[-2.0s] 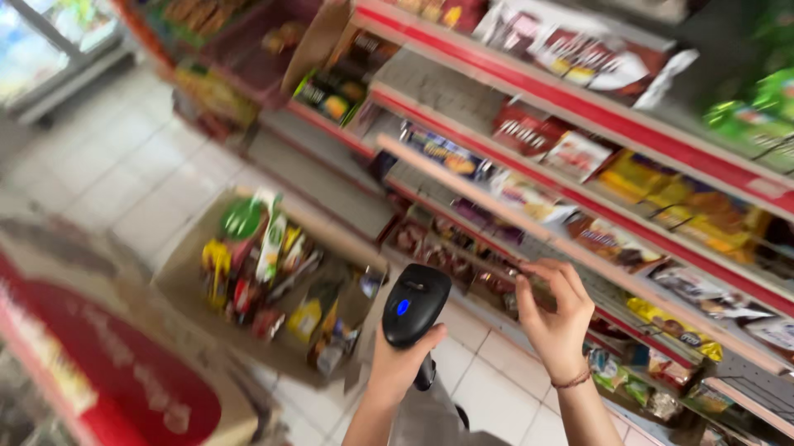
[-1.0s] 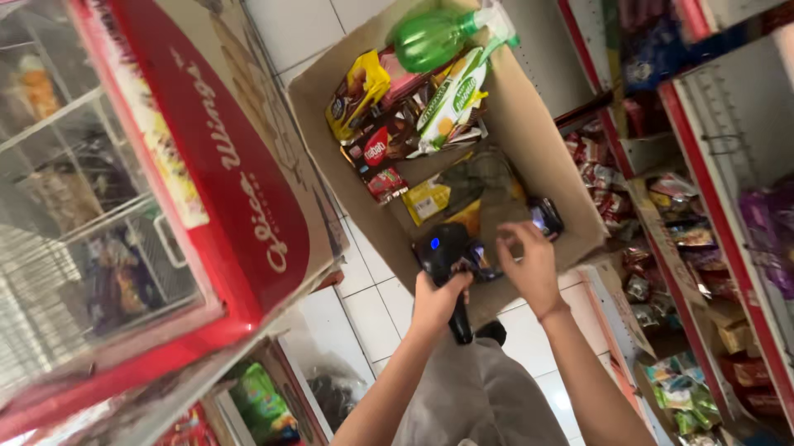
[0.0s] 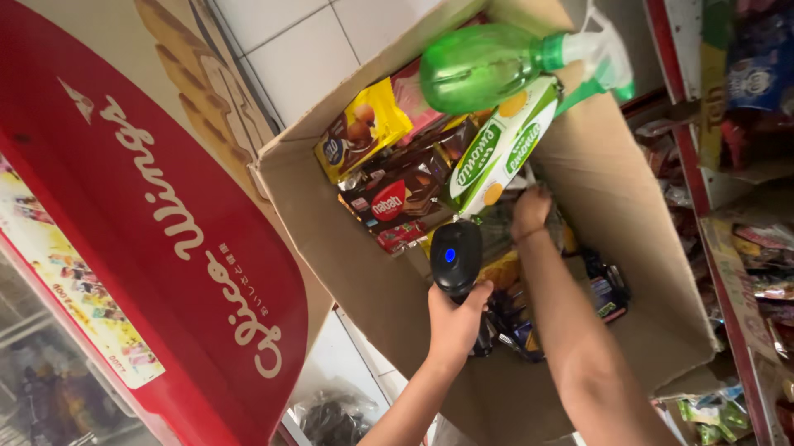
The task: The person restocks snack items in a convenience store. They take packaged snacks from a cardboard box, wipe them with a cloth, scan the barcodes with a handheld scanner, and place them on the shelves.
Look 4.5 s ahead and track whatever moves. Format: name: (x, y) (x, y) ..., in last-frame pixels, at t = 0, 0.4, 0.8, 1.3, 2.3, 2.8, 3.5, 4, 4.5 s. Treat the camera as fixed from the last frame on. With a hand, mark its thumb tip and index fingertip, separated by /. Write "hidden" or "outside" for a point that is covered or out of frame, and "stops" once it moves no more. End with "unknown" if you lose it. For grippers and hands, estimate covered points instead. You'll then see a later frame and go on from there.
black handheld barcode scanner: (455, 258) (450, 307) (469, 395) outside hidden hidden hidden hidden hidden
brown and white Lemonia biscuit pack: (506, 186) (501, 240) (588, 419) hidden outside outside hidden hidden hidden
left hand: (488, 284)/(483, 287) (484, 336)/(481, 340) (497, 428)/(490, 401) unknown
right hand: (532, 180)/(528, 176) (550, 262)/(546, 253) (664, 435)/(649, 426) unknown

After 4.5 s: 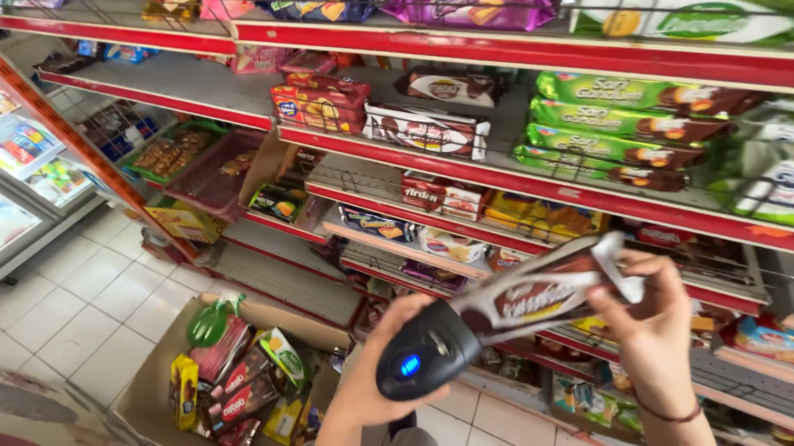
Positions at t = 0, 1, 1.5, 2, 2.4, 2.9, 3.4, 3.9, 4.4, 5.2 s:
black handheld barcode scanner: (426, 351) (349, 163) (361, 129) (361, 119) (364, 127) (359, 124) (367, 136) (368, 133) (374, 132) (349, 190)
brown and white Lemonia biscuit pack: (540, 291) (449, 145) (446, 122) (448, 117) (446, 117) (445, 115) (450, 120) (447, 120) (444, 121) (438, 111)
left hand: (446, 392)/(432, 308) (373, 184)/(351, 123) (374, 150)/(374, 130) (373, 139)/(369, 100) (372, 145)/(374, 116) (368, 144)/(368, 102) (373, 154)/(376, 130) (376, 151)/(378, 124) (380, 148)/(383, 126) (369, 204)/(359, 185)
right hand: (593, 296)/(619, 281) (487, 161)/(501, 148) (479, 120)/(488, 112) (475, 122)/(487, 103) (478, 116)/(490, 98) (477, 115)/(488, 100) (481, 126)/(498, 111) (475, 125)/(495, 102) (472, 128)/(490, 106) (442, 167)/(451, 148)

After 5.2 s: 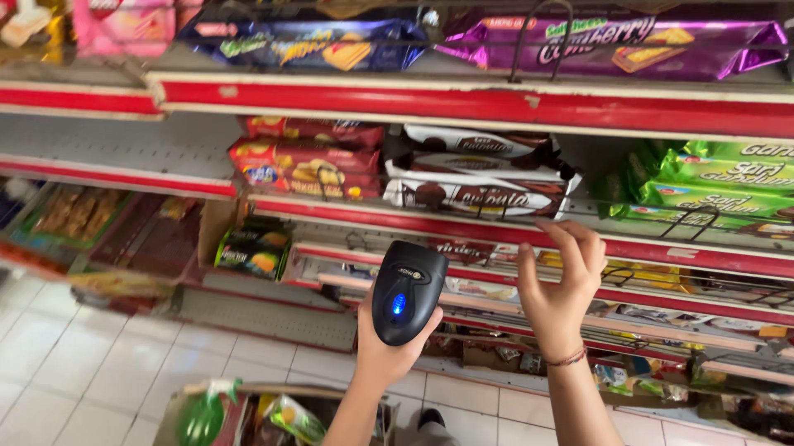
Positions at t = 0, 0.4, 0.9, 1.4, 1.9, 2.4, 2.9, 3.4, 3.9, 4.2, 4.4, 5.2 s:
black handheld barcode scanner: (407, 292) (427, 413) outside outside outside outside outside outside outside outside outside outside
green and white Lemonia biscuit pack: (295, 420) (295, 420) (295, 420) (295, 420) (320, 393) (320, 392) (341, 431) outside outside outside outside outside
left hand: (439, 310)/(418, 283) (466, 426)/(434, 399) outside outside outside outside outside outside outside outside outside outside
right hand: (526, 247)/(540, 226) (518, 343)/(521, 324) outside outside (345, 409)/(343, 380) (339, 406)/(341, 379) (361, 406)/(358, 428) (436, 398)/(410, 420) outside/(557, 422) outside/(676, 444) outside outside

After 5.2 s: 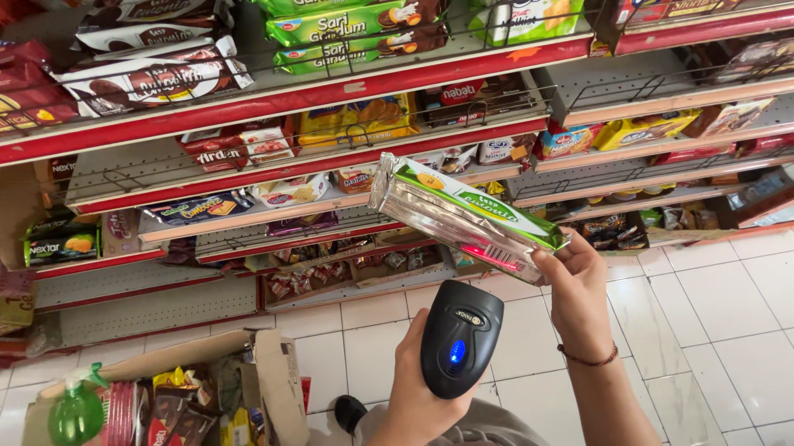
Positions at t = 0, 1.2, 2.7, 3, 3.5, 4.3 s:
black handheld barcode scanner: (460, 338) (388, 236) (642, 157) (708, 128) (742, 59) outside
green and white Lemonia biscuit pack: (469, 219) (466, 237) outside outside outside outside
left hand: (480, 363)/(469, 336) (417, 267)/(415, 229) (674, 176)/(642, 110) (727, 151)/(718, 66) (772, 6)/outside outside
right hand: (538, 253)/(539, 234) (589, 274)/(606, 262) outside outside outside outside

